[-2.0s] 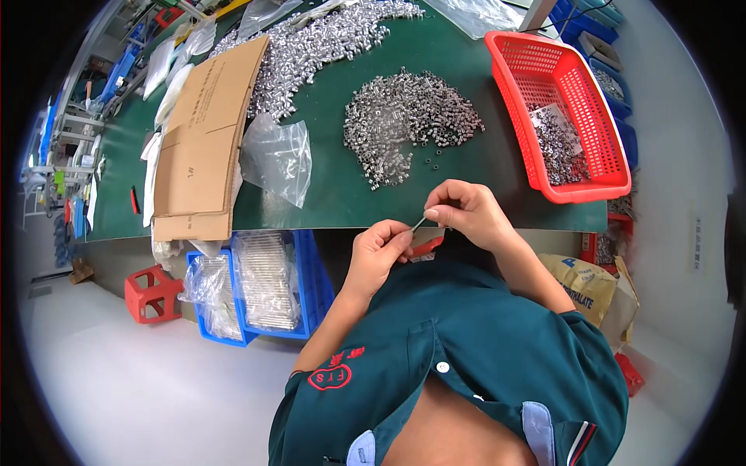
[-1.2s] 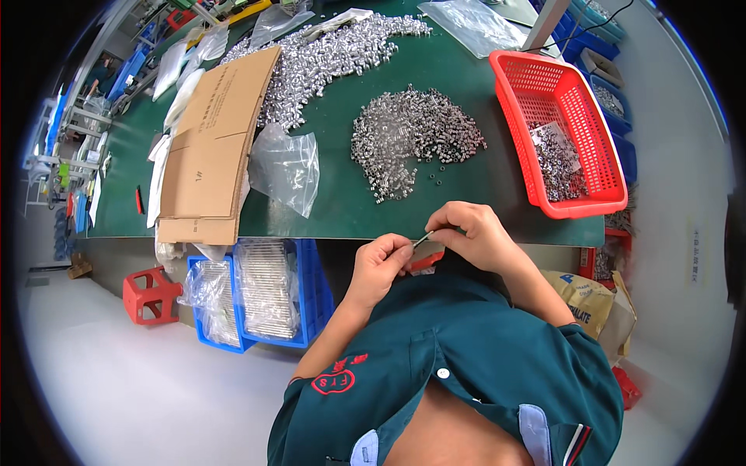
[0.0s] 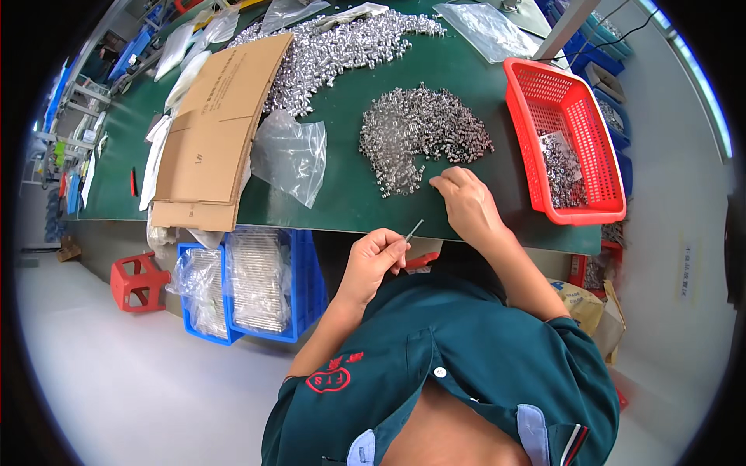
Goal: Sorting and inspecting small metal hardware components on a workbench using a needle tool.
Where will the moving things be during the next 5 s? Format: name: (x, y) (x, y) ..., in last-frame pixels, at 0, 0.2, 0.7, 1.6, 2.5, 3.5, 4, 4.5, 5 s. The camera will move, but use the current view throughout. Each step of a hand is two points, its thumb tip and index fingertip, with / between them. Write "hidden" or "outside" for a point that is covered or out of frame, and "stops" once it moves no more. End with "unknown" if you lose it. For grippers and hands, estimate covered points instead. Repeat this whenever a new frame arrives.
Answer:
small metal ring: hidden hidden (446, 190) (436, 231) hidden hidden hidden hidden hidden
small metal ring: (440, 174) (440, 174) (440, 174) (440, 174) (437, 200) (433, 231) hidden hidden hidden
small metal ring: (447, 180) (447, 180) (447, 180) (447, 180) (447, 180) (447, 180) (447, 180) (426, 215) (422, 232)
right hand: (449, 191)/(439, 181) (451, 205)/(440, 197) (452, 198)/(451, 187) (441, 231)/(438, 226) (445, 203)/(441, 193) (441, 231)/(438, 224) (445, 211)/(444, 196) (430, 215)/(429, 213) (428, 233)/(425, 227)

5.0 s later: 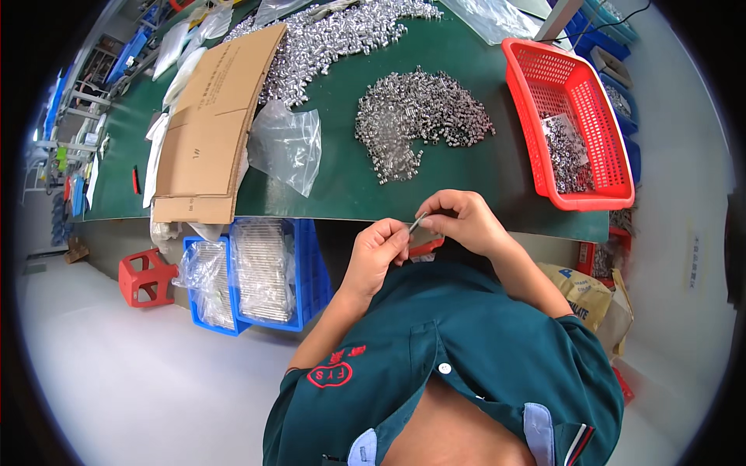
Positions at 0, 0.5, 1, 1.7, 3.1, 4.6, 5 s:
thin metal needle tool: (414, 226) (398, 217) (396, 215) hidden (381, 223) (416, 252) (405, 244)
small bunch of metal rings: hidden hidden (398, 167) (420, 185) hidden (435, 187) (435, 187)
left hand: (403, 231)/(409, 238) (389, 226)/(394, 232) (387, 223)/(392, 230) unknown
right hand: (427, 220)/(424, 214) (423, 170)/(419, 155) (400, 163)/(401, 154) (426, 183)/(428, 179) (401, 193)/(404, 192) (439, 249)/(437, 233) (445, 203)/(449, 198)

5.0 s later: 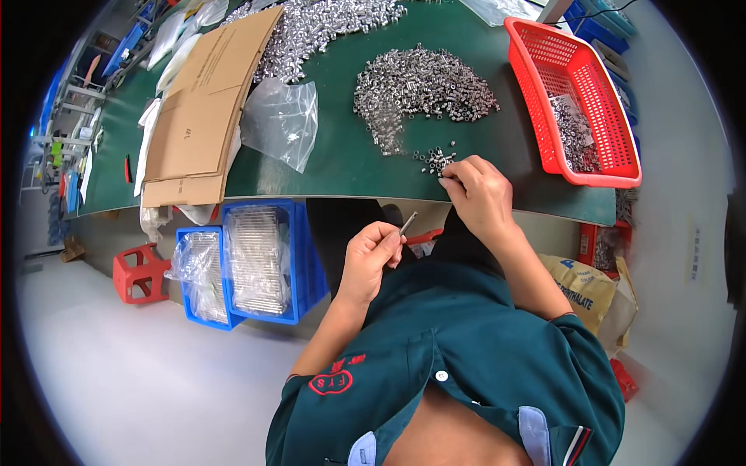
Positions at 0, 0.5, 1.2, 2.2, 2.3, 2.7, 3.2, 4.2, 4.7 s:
thin metal needle tool: (407, 224) (422, 231) (458, 207) (395, 158) (385, 187) (397, 208) (426, 216) (422, 232) (419, 229)
left hand: (396, 233)/(399, 239) (410, 236)/(413, 241) (446, 209)/(446, 218) (385, 173)/(393, 179) (376, 199)/(384, 203) (388, 219)/(394, 222) (413, 224)/(416, 227) (411, 236)/(414, 239) unknown
right hand: (449, 180)/(453, 174) (444, 220)/(443, 213) (480, 207)/(484, 193) (484, 160)/(480, 149) (472, 152)/(465, 142) (469, 144)/(466, 140) (449, 205)/(446, 197) (439, 226)/(436, 217) (441, 180)/(440, 172)

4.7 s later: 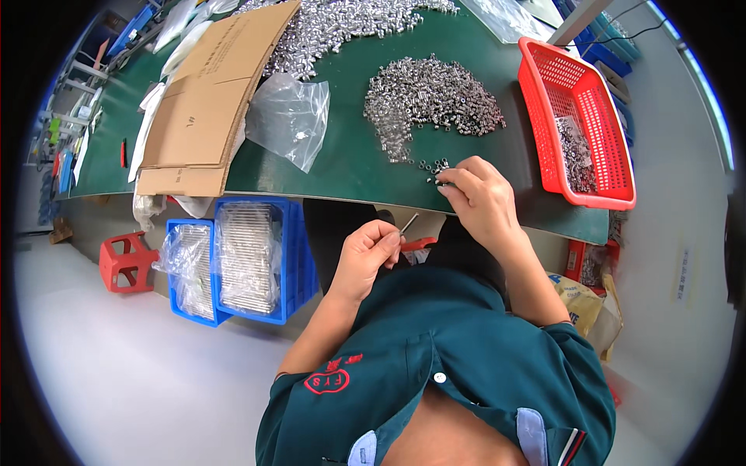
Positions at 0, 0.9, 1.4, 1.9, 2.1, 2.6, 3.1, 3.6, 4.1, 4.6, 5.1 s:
thin metal needle tool: (421, 237) (416, 231) (424, 242) (415, 231) (411, 227) (409, 223) (424, 228) (424, 227) (426, 236) (412, 224) (406, 221)
right hand: (446, 191)/(446, 182) (437, 222)/(438, 215) (440, 242)/(443, 233) (449, 195)/(448, 183) (443, 189)/(445, 181) (446, 188)/(448, 184) (448, 209)/(444, 213) (443, 219)/(439, 215) (441, 231)/(440, 223) (447, 208)/(444, 193) (443, 186)/(444, 178)

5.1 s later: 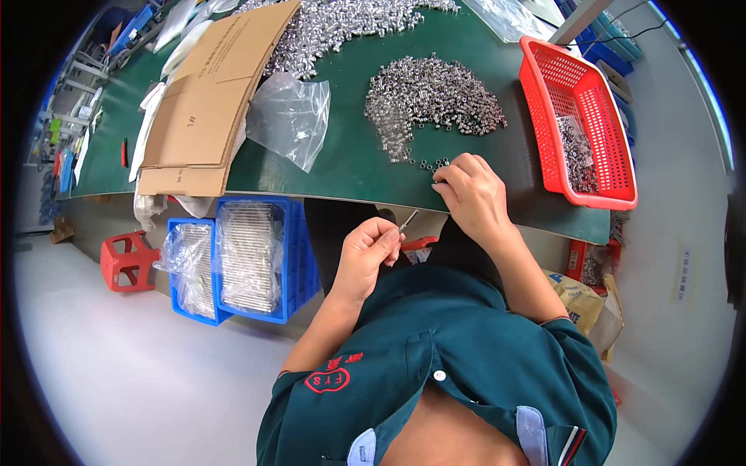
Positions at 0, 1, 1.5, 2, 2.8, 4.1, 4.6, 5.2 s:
thin metal needle tool: (407, 221) (418, 230) (429, 245) (420, 228) (419, 226) (417, 224) (428, 226) (423, 229)
left hand: (395, 230)/(397, 237) (409, 236)/(408, 238) (419, 243)/(420, 250) (407, 233)/(409, 241) (407, 231)/(410, 238) (406, 230)/(408, 238) (414, 231)/(416, 236) (412, 234)/(411, 238)
right hand: (444, 186)/(445, 178) (440, 219)/(438, 220) (439, 248)/(435, 237) (455, 194)/(456, 185) (448, 212)/(448, 206) (472, 172)/(468, 165) (458, 207)/(452, 209) (446, 218)/(442, 218)

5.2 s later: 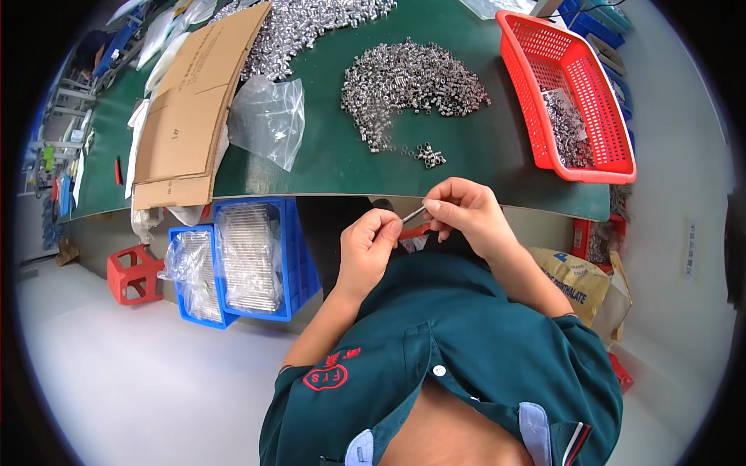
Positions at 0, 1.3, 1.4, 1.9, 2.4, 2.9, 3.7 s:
thin metal needle tool: (410, 217) (411, 213) (412, 213) (418, 225) (414, 219) (420, 224) (529, 130)
left hand: (399, 223)/(399, 227) (399, 219)/(401, 229) (400, 220)/(402, 228) (405, 228)/(404, 233) (402, 223)/(405, 229) (408, 223)/(408, 234) (516, 130)/(509, 145)
right hand: (431, 204)/(428, 204) (456, 167)/(458, 163) (461, 171)/(464, 171) (443, 209)/(440, 213) (431, 214)/(431, 208) (435, 226)/(429, 210) (581, 125)/(581, 111)

